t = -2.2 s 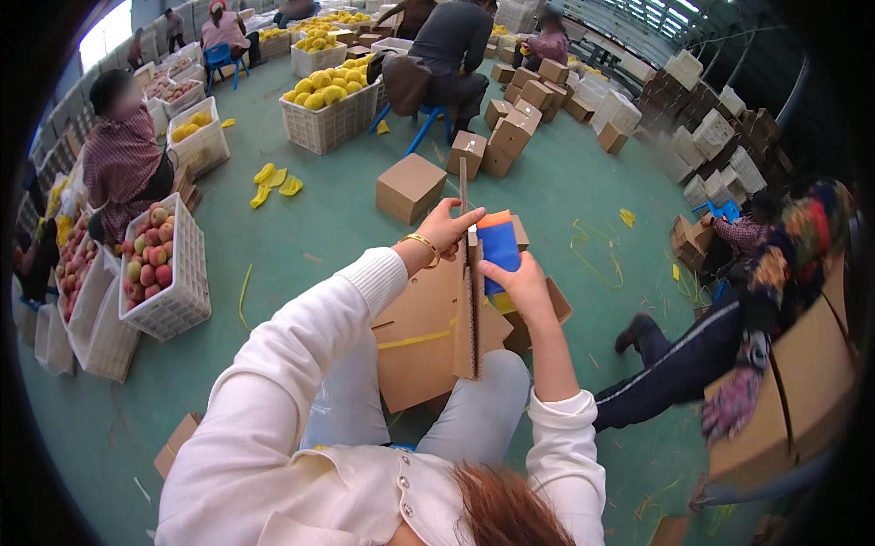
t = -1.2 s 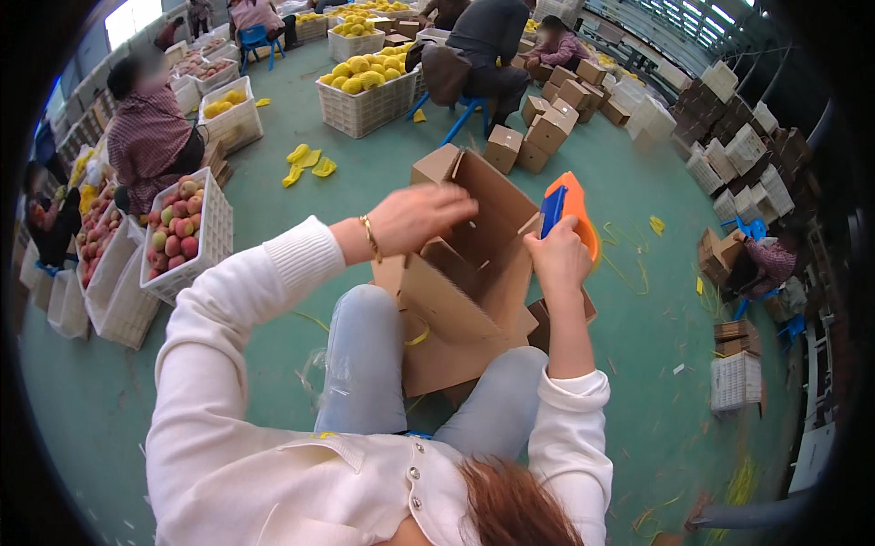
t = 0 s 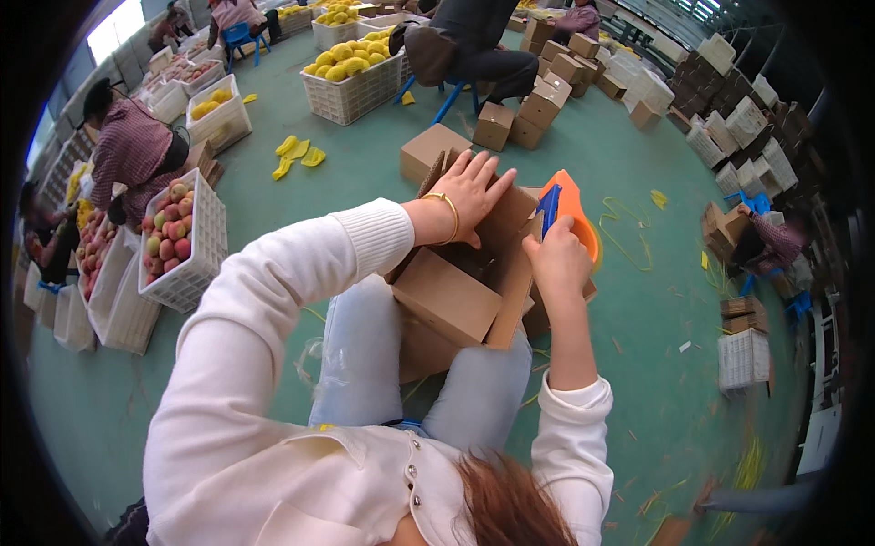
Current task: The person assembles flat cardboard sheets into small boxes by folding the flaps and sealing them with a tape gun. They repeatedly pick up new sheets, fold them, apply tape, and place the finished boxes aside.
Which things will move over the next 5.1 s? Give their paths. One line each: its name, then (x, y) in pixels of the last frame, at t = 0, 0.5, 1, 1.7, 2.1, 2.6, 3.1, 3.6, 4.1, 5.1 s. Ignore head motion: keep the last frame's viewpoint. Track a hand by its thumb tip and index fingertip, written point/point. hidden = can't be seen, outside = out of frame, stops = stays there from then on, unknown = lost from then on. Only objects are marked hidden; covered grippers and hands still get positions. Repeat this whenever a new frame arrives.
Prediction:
blue and orange tape gun: (563, 213) (566, 212) (538, 219) (542, 233) (565, 274) (546, 227) (546, 251) (553, 306) (555, 310) (502, 181)
brown cardboard box: (472, 266) (464, 263) (449, 260) (460, 262) (455, 259) (445, 274) (438, 277) (441, 295) stops
left hand: (483, 246)/(513, 185) (473, 292)/(480, 237) (455, 256)/(460, 239) (495, 219)/(499, 194) (471, 209)/(466, 194) (449, 220)/(437, 205) (451, 227)/(440, 219) (475, 251)/(465, 240) (478, 248)/(474, 235) (434, 289)/(444, 265)
right hand: (535, 238)/(563, 237) (530, 216)/(553, 230) (501, 243)/(515, 244) (496, 256)/(525, 256) (517, 270)/(542, 265) (514, 254)/(530, 242) (505, 278)/(529, 265) (505, 319)/(532, 316) (503, 321)/(531, 320) (482, 211)/(503, 203)

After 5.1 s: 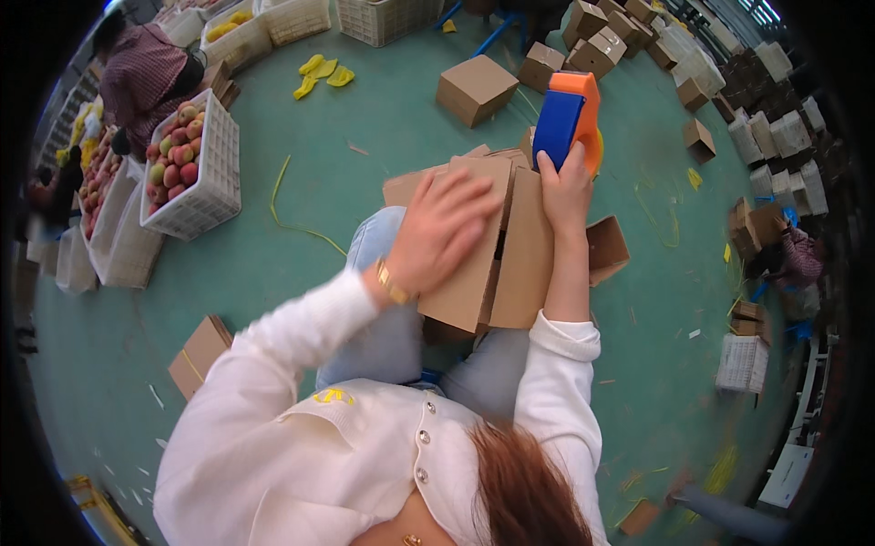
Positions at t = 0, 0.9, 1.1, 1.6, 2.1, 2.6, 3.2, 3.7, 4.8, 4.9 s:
blue and orange tape gun: (566, 121) (570, 126) (571, 125) (587, 127) (540, 287) (517, 293) (512, 273) (496, 271) (488, 343) (488, 351)
brown cardboard box: (492, 246) (496, 233) (492, 233) (495, 235) (487, 214) (469, 218) (469, 218) (469, 218) (496, 247) (498, 247)
left hand: (482, 233)/(497, 207) (472, 288)/(489, 247) (471, 288)/(484, 244) (489, 287)/(510, 266) (476, 269)/(498, 262) (550, 189)/(533, 237) (537, 193)/(529, 200) (521, 127)/(516, 132) (557, 182)/(526, 174) (557, 182)/(524, 173)
right hand: (539, 150)/(563, 145) (543, 148)/(567, 151) (542, 150)/(565, 152) (556, 148)/(584, 146) (526, 347)/(527, 319) (502, 343)/(506, 320) (493, 320)/(500, 307) (481, 312)/(482, 300) (473, 378)/(481, 363) (470, 386)/(480, 369)

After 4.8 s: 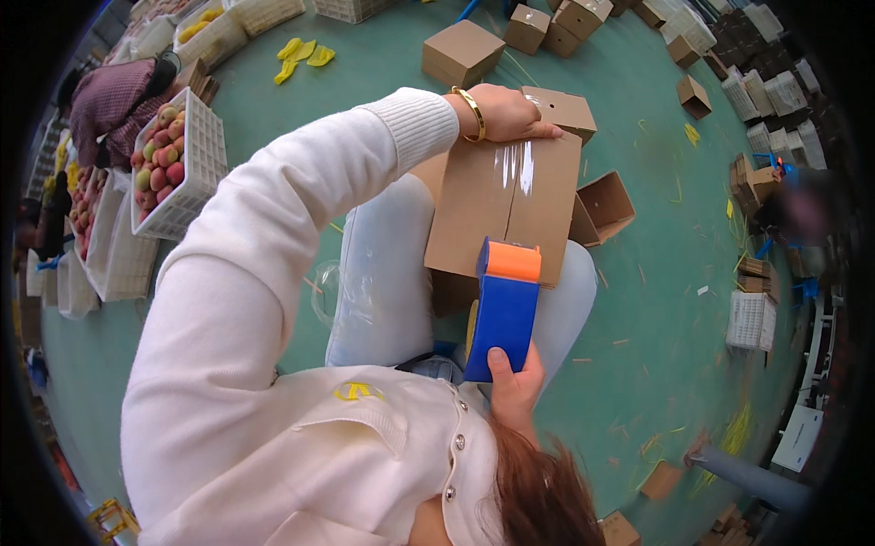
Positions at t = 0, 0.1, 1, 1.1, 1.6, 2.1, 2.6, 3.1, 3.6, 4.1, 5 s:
blue and orange tape gun: (503, 307) (503, 315) (501, 319) (504, 317) (496, 329) (486, 302) (587, 185) (581, 211) (576, 203) (559, 159) (623, 204)
brown cardboard box: (503, 205) (505, 206) (512, 192) (513, 193) (515, 209) (523, 202) (681, 178) stops
flat brown cardboard sheet: (448, 289) (448, 289) (448, 289) (448, 289) (448, 289) (448, 289) (448, 289) (497, 192) (490, 203) (737, 306) (662, 309)
left hand: (561, 135)/(527, 131) (561, 135)/(525, 130) (560, 120)/(520, 123) (562, 120)/(522, 121) (559, 148)/(518, 149) (562, 109)/(548, 110) (449, 132)/(431, 116) (402, 163)/(378, 144) (414, 226)/(399, 208) (506, 171)/(505, 102) (531, 180)/(539, 155)
right hand: (491, 345)/(497, 329) (488, 354)/(496, 336) (505, 299)/(494, 316) (511, 275)/(498, 291) (499, 291)/(491, 290) (490, 271)/(478, 275) (596, 170)/(584, 177) (557, 210)/(574, 221) (548, 204)/(562, 209) (532, 177)/(553, 177) (590, 238)/(614, 222)

